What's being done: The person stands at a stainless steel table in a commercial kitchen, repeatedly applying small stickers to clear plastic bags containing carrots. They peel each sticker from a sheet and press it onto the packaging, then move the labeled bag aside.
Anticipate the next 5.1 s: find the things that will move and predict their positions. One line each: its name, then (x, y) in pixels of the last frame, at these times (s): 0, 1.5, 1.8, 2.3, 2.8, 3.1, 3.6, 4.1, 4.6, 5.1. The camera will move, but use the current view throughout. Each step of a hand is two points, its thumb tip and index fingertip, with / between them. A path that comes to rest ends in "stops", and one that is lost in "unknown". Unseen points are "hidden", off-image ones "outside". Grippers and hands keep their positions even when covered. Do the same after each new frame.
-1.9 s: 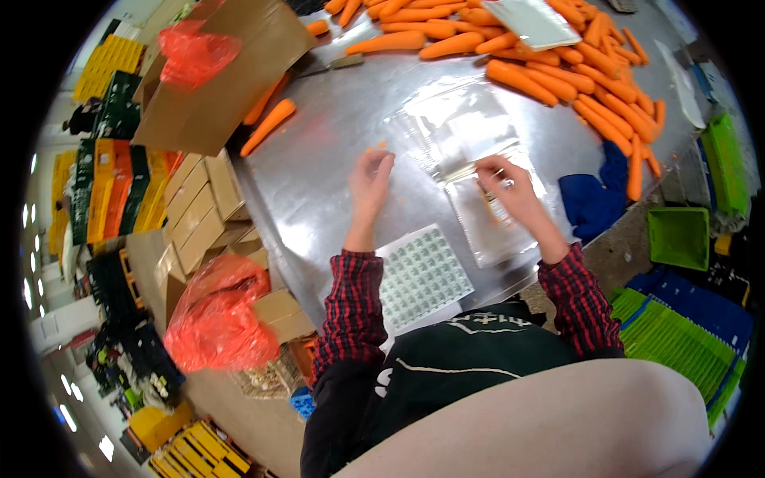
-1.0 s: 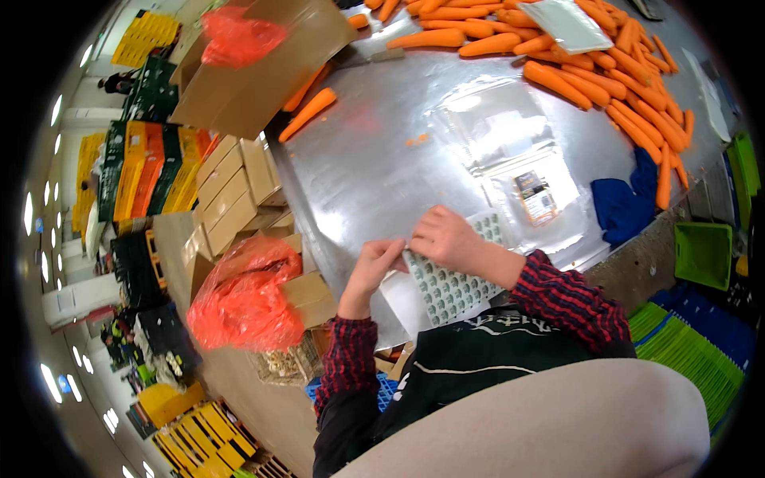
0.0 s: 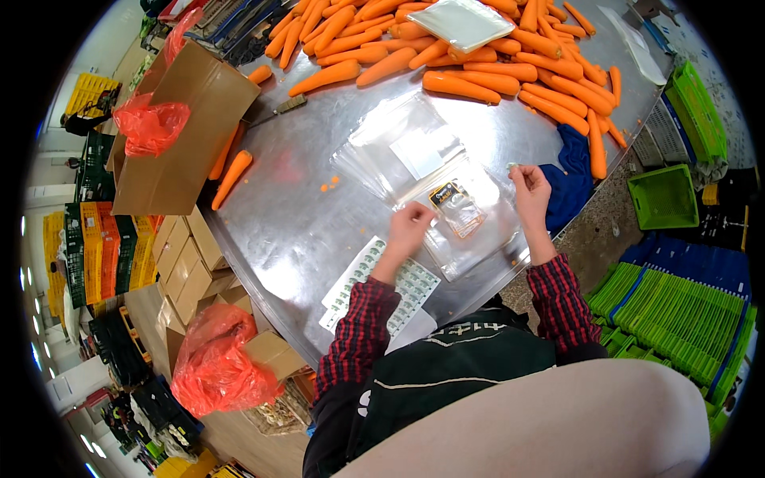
sheet of small green stickers: (399, 287) (399, 287) (384, 289) (381, 294) (374, 306) (367, 305) (354, 278) stops
clear plastic bag with black label: hidden (407, 166) (407, 146) (407, 146) (407, 146) (407, 146) (407, 146) (407, 146) hidden hidden
clear plastic bag with black label: hidden (459, 214) (459, 214) (459, 214) (459, 214) (459, 214) (459, 214) (460, 216) (404, 149) hidden
left hand: (428, 214)/(426, 211) (396, 185)/(399, 187) (351, 268)/(342, 259) (356, 269)/(353, 269) (365, 272)/(356, 276) (364, 265)/(354, 271) (406, 238)/(400, 226) (438, 218)/(435, 215) (453, 240)/(449, 228) (422, 203)/(417, 203)
right hand: (509, 171)/(513, 170) (562, 198)/(572, 195) (541, 190)/(546, 176) (401, 249)/(408, 243) (404, 266)/(399, 256) (405, 273)/(405, 271) (471, 197)/(473, 202) (537, 161)/(532, 176) (464, 197)/(468, 193) (474, 193)/(476, 181)

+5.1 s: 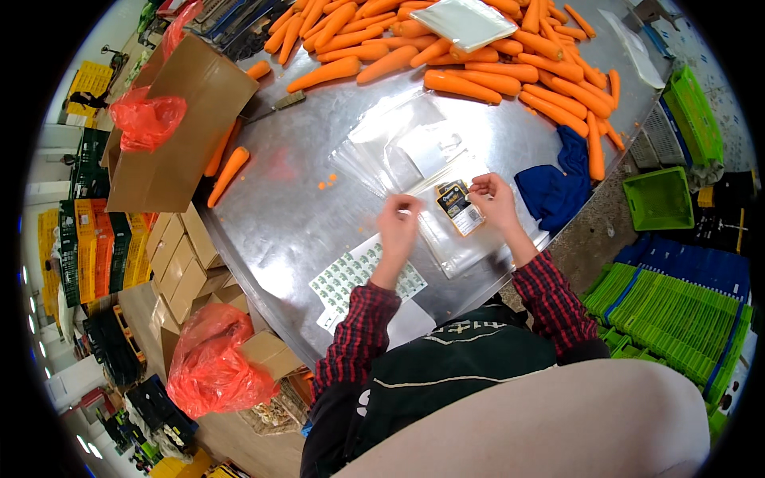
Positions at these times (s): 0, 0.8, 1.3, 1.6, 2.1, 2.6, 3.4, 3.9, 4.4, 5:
sheet of small green stickers: (356, 277) (356, 277) (356, 277) (356, 277) (356, 277) (354, 300) (350, 324) (389, 314) stops
clear plastic bag with black label: hidden (459, 214) (459, 214) (461, 214) (397, 150) stops
left hand: (420, 203)/(415, 203) (401, 199)/(393, 195) (452, 248)/(449, 230) (450, 237)/(445, 231) (335, 234)/(324, 220) (321, 280)/(323, 281) (340, 269)/(340, 274) (372, 240)/(356, 223) (531, 205)/(530, 200) (445, 227)/(438, 217)
right hand: (471, 193)/(474, 181) (475, 170)/(466, 169) (456, 192)/(460, 181) (471, 187)/(483, 167) (420, 187)/(421, 177) (379, 261)/(380, 256) (360, 277)/(360, 270) (478, 186)/(478, 186) (576, 186)/(583, 179) (455, 196)/(462, 183)

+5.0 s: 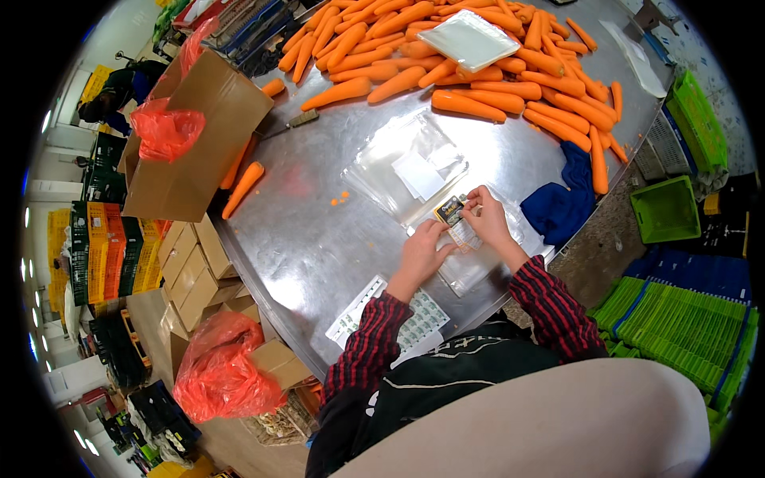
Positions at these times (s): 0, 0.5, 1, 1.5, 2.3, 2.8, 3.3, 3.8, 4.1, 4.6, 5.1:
sheet of small green stickers: (400, 317) (400, 317) (400, 317) (400, 317) (400, 317) (400, 317) (400, 317) (375, 333) (370, 327) (345, 343) (357, 396)
clear plastic bag with black label: (464, 232) (466, 230) (409, 164) hidden hidden hidden hidden hidden hidden hidden hidden
clear plastic bag with black label: hidden hidden hidden hidden (466, 229) (408, 165) (408, 165) hidden hidden hidden hidden
clear plastic bag with black label: hidden hidden hidden hidden hidden (463, 232) (463, 232) (409, 163) stops
left hand: (453, 242)/(446, 232) (448, 244)/(444, 240) (402, 218)/(401, 218) (437, 238)/(433, 238) (443, 245)/(440, 246) (451, 256)/(443, 241) (444, 245)/(439, 245) (336, 272)/(327, 256) (357, 310)/(348, 293) (359, 285)/(359, 290) (358, 303)/(361, 308)
right hand: (463, 212)/(470, 199) (531, 178)/(531, 183) (472, 211)/(474, 214) (519, 176)/(516, 183) (508, 176)/(505, 174) (467, 193)/(460, 191) (478, 194)/(479, 185) (393, 289)/(389, 279) (404, 278)/(406, 270) (383, 276)/(374, 263) (364, 303)/(360, 296)

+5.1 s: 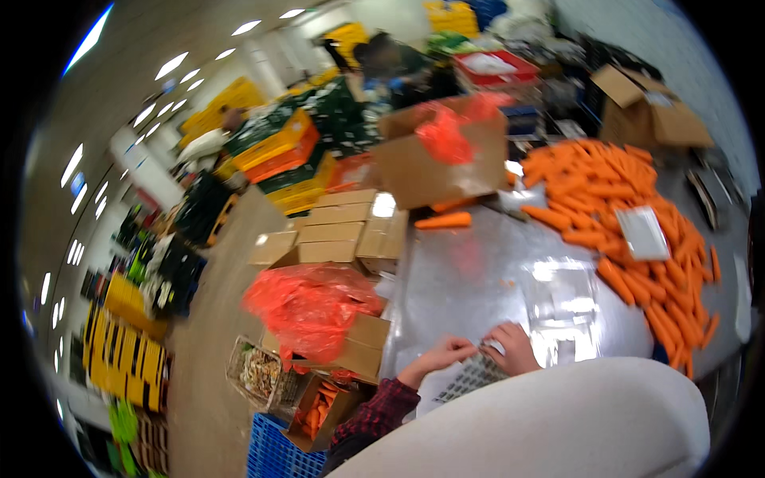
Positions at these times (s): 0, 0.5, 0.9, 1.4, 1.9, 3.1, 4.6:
sheet of small green stickers: (475, 375) (538, 361) (558, 322) (558, 322) (558, 322) (509, 356) (487, 365)
clear plastic bag with black label: (564, 347) (564, 347) (564, 347) (567, 355) (563, 305) hidden hidden
left hand: (473, 350)/(469, 357) (470, 340)/(463, 354) (437, 330)/(433, 330) (548, 374)/(550, 364) (530, 313)/(530, 314) (481, 352)/(479, 346) (478, 352)/(479, 346)
right hand: (484, 349)/(487, 342) (488, 357)/(489, 352) (563, 346)/(568, 341) (570, 355)/(580, 347) (590, 353)/(592, 354) (595, 364)/(605, 353) (560, 354)/(558, 355)

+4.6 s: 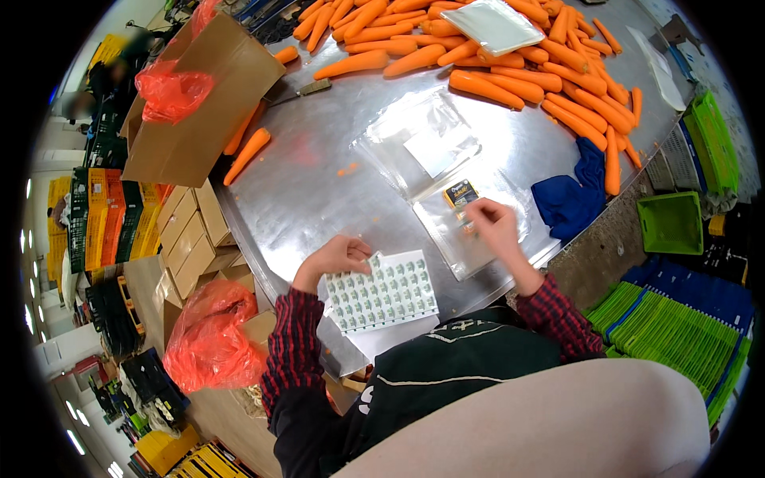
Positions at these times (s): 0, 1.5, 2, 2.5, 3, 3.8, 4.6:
clear plastic bag with black label: hidden hidden (470, 215) (420, 142) (420, 142) hidden hidden
clear plastic bag with black label: hidden hidden hidden (471, 216) (468, 218) (420, 142) (420, 142)
left hand: (370, 264)/(367, 254) (423, 203)/(421, 205) (457, 241)/(451, 235) (426, 207)/(419, 203) (451, 243)/(445, 236) (347, 254)/(340, 236) (355, 270)/(357, 272)
right hand: (462, 219)/(461, 219) (524, 167)/(522, 168) (486, 187)/(488, 178) (483, 176)/(475, 173) (470, 195)/(467, 184) (392, 264)/(391, 252) (376, 271)/(373, 263)

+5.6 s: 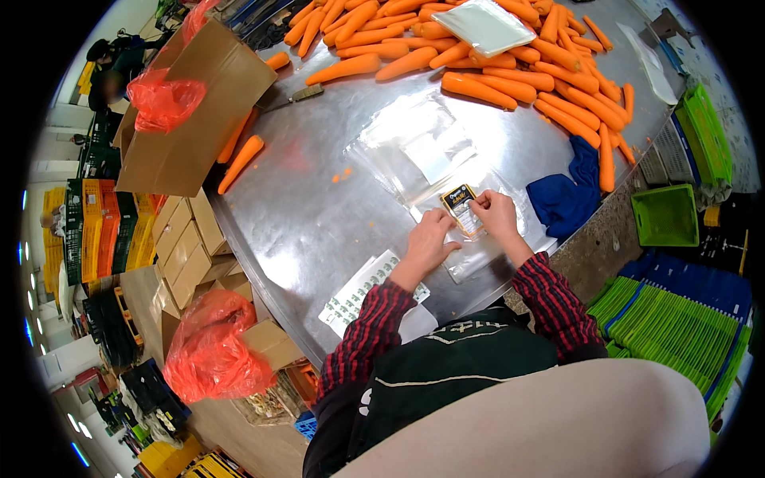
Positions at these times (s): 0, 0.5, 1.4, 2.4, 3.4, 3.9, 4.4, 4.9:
sheet of small green stickers: (368, 293) (368, 293) (368, 293) (368, 293) (368, 293) (356, 304) (386, 278) (376, 268)
left hand: (455, 240)/(451, 228) (431, 206)/(429, 209) (408, 201)/(400, 199) (457, 243)/(447, 231) (316, 241)/(309, 228) (337, 293)/(338, 291) (332, 287)/(340, 288) (350, 258)/(341, 249)
right hand: (472, 201)/(480, 203) (532, 169)/(526, 181) (491, 188)/(491, 179) (475, 182)/(467, 181) (396, 252)/(391, 236) (377, 269)/(371, 257) (354, 291)/(347, 288) (477, 200)/(483, 188)

